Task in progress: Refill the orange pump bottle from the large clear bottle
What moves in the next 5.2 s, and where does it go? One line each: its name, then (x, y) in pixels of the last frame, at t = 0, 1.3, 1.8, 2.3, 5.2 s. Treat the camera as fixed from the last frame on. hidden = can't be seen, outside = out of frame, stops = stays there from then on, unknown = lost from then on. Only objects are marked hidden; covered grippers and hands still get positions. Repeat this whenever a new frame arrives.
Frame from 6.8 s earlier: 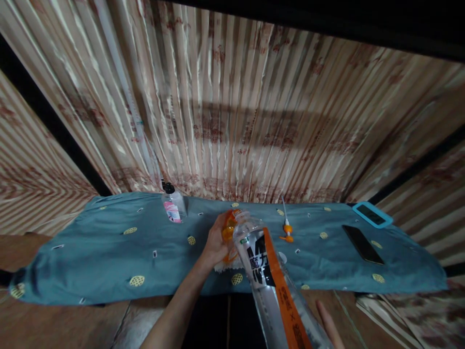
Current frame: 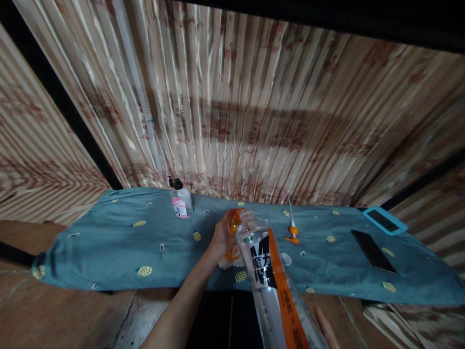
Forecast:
large clear bottle with orange and silver label: hidden hidden hidden (278, 286) (285, 296)

